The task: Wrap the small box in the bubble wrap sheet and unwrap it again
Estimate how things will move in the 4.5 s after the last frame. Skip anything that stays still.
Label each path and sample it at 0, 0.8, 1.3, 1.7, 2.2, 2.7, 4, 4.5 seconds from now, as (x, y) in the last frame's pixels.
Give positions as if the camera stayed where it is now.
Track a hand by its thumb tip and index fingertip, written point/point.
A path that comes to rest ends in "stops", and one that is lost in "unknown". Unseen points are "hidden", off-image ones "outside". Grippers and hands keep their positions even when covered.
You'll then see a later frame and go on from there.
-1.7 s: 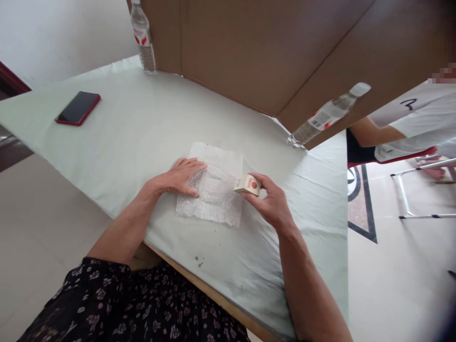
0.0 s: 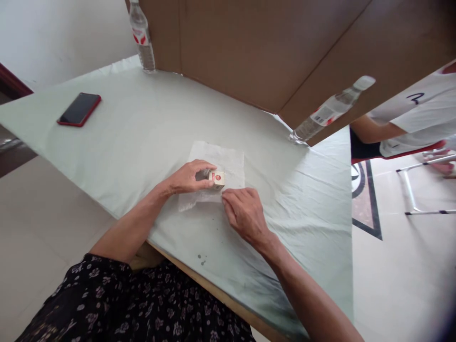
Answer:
small cream box with red logo: (217, 180) (214, 185) (214, 188) (210, 188) (204, 188) (206, 190) (217, 193) (218, 192)
bubble wrap sheet: (213, 178) (219, 172) (220, 174) (220, 174) (216, 174) (221, 173) (223, 178) (217, 174)
left hand: (214, 182)/(218, 171) (211, 177)/(209, 179) (212, 180)/(209, 182) (211, 176)/(207, 176) (193, 180)/(184, 175) (205, 178)/(199, 179) (212, 194)/(216, 191) (212, 193)/(217, 183)
right hand: (226, 198)/(220, 202) (222, 178)/(224, 182) (225, 181)/(225, 185) (215, 191)/(213, 189) (217, 190)/(210, 187) (218, 190)/(208, 187) (227, 186)/(240, 166) (221, 188)/(225, 169)

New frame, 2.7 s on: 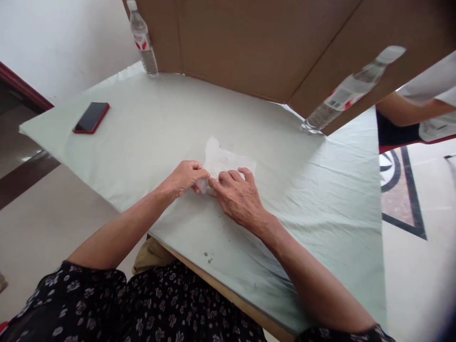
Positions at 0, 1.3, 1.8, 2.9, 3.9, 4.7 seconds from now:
small cream box with red logo: (209, 187) (222, 190) (222, 189) hidden hidden (221, 198)
bubble wrap sheet: (224, 169) (227, 174) (221, 170) (221, 171) (223, 169) (220, 196)
left hand: (208, 176)/(201, 177) (216, 191)/(220, 188) (216, 190)/(221, 180) (220, 185)/(228, 178) (220, 185)/(224, 179) (209, 194)/(214, 186)
right hand: (222, 187)/(212, 184) (232, 182)/(245, 162) (224, 184)/(228, 165) (227, 171)/(223, 158) (219, 157)/(221, 159) (220, 202)/(211, 188)

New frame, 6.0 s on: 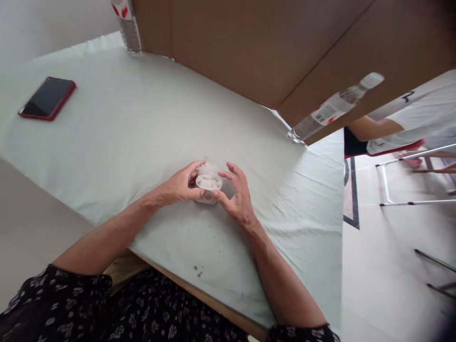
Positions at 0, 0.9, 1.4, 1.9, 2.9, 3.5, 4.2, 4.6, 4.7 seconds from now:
left hand: (210, 193)/(207, 162) (211, 193)/(209, 161) (211, 191)/(208, 163) (209, 188)/(216, 176) (204, 181)/(210, 180) (202, 179)/(207, 176) (194, 184)/(206, 166) (197, 192)/(209, 165) (198, 193)/(209, 166)
right hand: (212, 192)/(218, 173) (214, 187)/(226, 160) (217, 182)/(222, 165) (212, 169)/(213, 174) (214, 196)/(208, 190) (204, 195)/(210, 169) (202, 198)/(213, 166) (204, 196)/(209, 172) (204, 196)/(209, 172)

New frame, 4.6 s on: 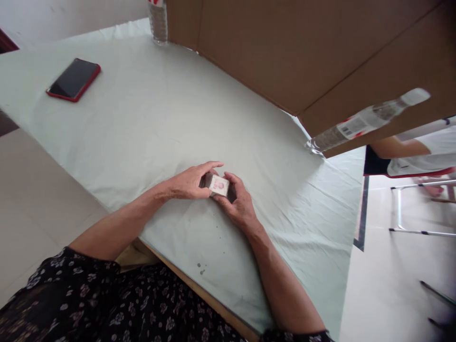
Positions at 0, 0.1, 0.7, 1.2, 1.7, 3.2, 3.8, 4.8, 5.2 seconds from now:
bubble wrap sheet: (219, 186) (219, 186) (215, 185) (215, 186) (219, 185) (225, 177) (230, 176) (223, 169) (221, 169)
left hand: (209, 191)/(224, 165) (210, 192)/(224, 166) (208, 192)/(224, 166) (208, 192)/(225, 166) (221, 187)/(223, 167) (219, 177)/(223, 161) (214, 172)/(212, 164) (195, 151)/(191, 161) (200, 155)/(199, 149)
right hand: (215, 195)/(223, 172) (215, 196)/(223, 173) (219, 190)/(219, 180) (221, 182)/(216, 184) (228, 172)/(224, 177) (244, 144)/(244, 148) (245, 166)/(245, 173) (250, 164)/(250, 169) (248, 168)/(249, 162)

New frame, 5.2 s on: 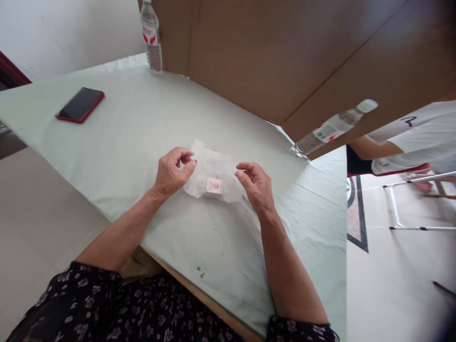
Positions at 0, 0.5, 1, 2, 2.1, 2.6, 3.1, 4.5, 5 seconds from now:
small cream box with red logo: (213, 187) (213, 187) (213, 187) (213, 187) (213, 187) (264, 196) (215, 189) (212, 192) (214, 193)
bubble wrap sheet: (213, 175) (211, 184) (212, 186) (208, 189) stops
left hand: (193, 163)/(192, 158) (191, 207)/(205, 192) (206, 207)/(209, 174) (206, 215)/(207, 175) (205, 216)/(206, 176) (202, 201)/(205, 170) (200, 207)/(205, 170) (196, 197)/(203, 169) (190, 220)/(200, 215)
right hand: (236, 172)/(237, 167) (227, 209)/(222, 203) (215, 197)/(216, 174) (214, 214)/(217, 186) (214, 218)/(216, 190) (258, 198)/(266, 182) (214, 194)/(213, 175) (211, 199)/(212, 176) (212, 199)/(212, 176)

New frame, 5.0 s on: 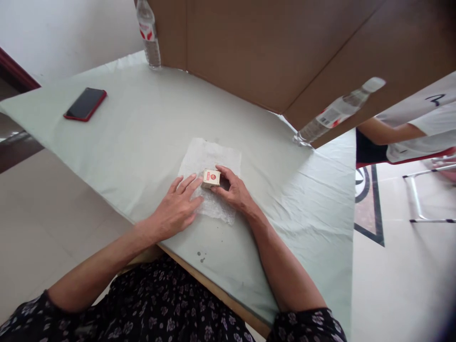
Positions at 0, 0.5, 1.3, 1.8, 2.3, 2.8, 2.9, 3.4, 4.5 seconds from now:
small cream box with red logo: (211, 180) (213, 179) (213, 180) (212, 183) (212, 183) (207, 184) (206, 183) (200, 182) (199, 183)
bubble wrap sheet: (209, 180) (211, 168) (210, 168) (211, 171) (214, 172) (212, 168) (215, 166) stops
left hand: (191, 208)/(200, 203) (210, 176)/(207, 178) (210, 175)/(208, 179) (210, 177)/(209, 179) (209, 177)/(208, 178) (207, 178)/(207, 171) (201, 177)/(203, 165) (188, 170)/(189, 165) (195, 174)/(188, 173)
right hand: (212, 188)/(212, 166) (234, 184)/(223, 164) (220, 179)/(225, 182) (220, 179)/(225, 182) (223, 179)/(229, 183) (213, 186)/(209, 186) (213, 187)/(209, 187) (209, 188)/(203, 181) (209, 185)/(203, 182)

